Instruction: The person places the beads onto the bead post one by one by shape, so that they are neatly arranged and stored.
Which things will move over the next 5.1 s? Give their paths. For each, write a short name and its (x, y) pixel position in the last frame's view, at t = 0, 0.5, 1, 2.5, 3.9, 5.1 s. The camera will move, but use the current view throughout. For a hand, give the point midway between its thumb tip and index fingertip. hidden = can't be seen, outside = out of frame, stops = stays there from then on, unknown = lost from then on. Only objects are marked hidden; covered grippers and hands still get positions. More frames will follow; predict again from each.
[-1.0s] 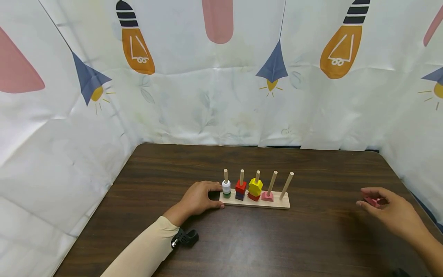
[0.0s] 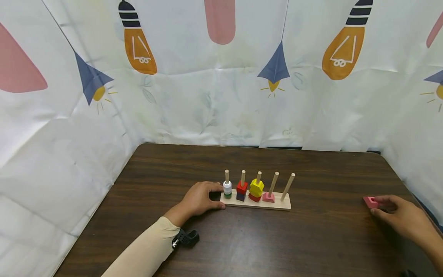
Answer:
pink trapezoid wooden bead: (371, 202) (360, 199) (349, 197) (317, 177) (292, 170) (274, 175)
right hand: (372, 206) (359, 201) (347, 199) (319, 181) (292, 175) (274, 179)

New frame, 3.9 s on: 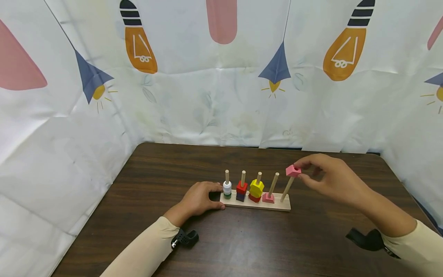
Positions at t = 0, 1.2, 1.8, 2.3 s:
pink trapezoid wooden bead: (293, 171) (275, 176) (271, 186) (268, 196)
right hand: (293, 175) (275, 180) (272, 189) (269, 199)

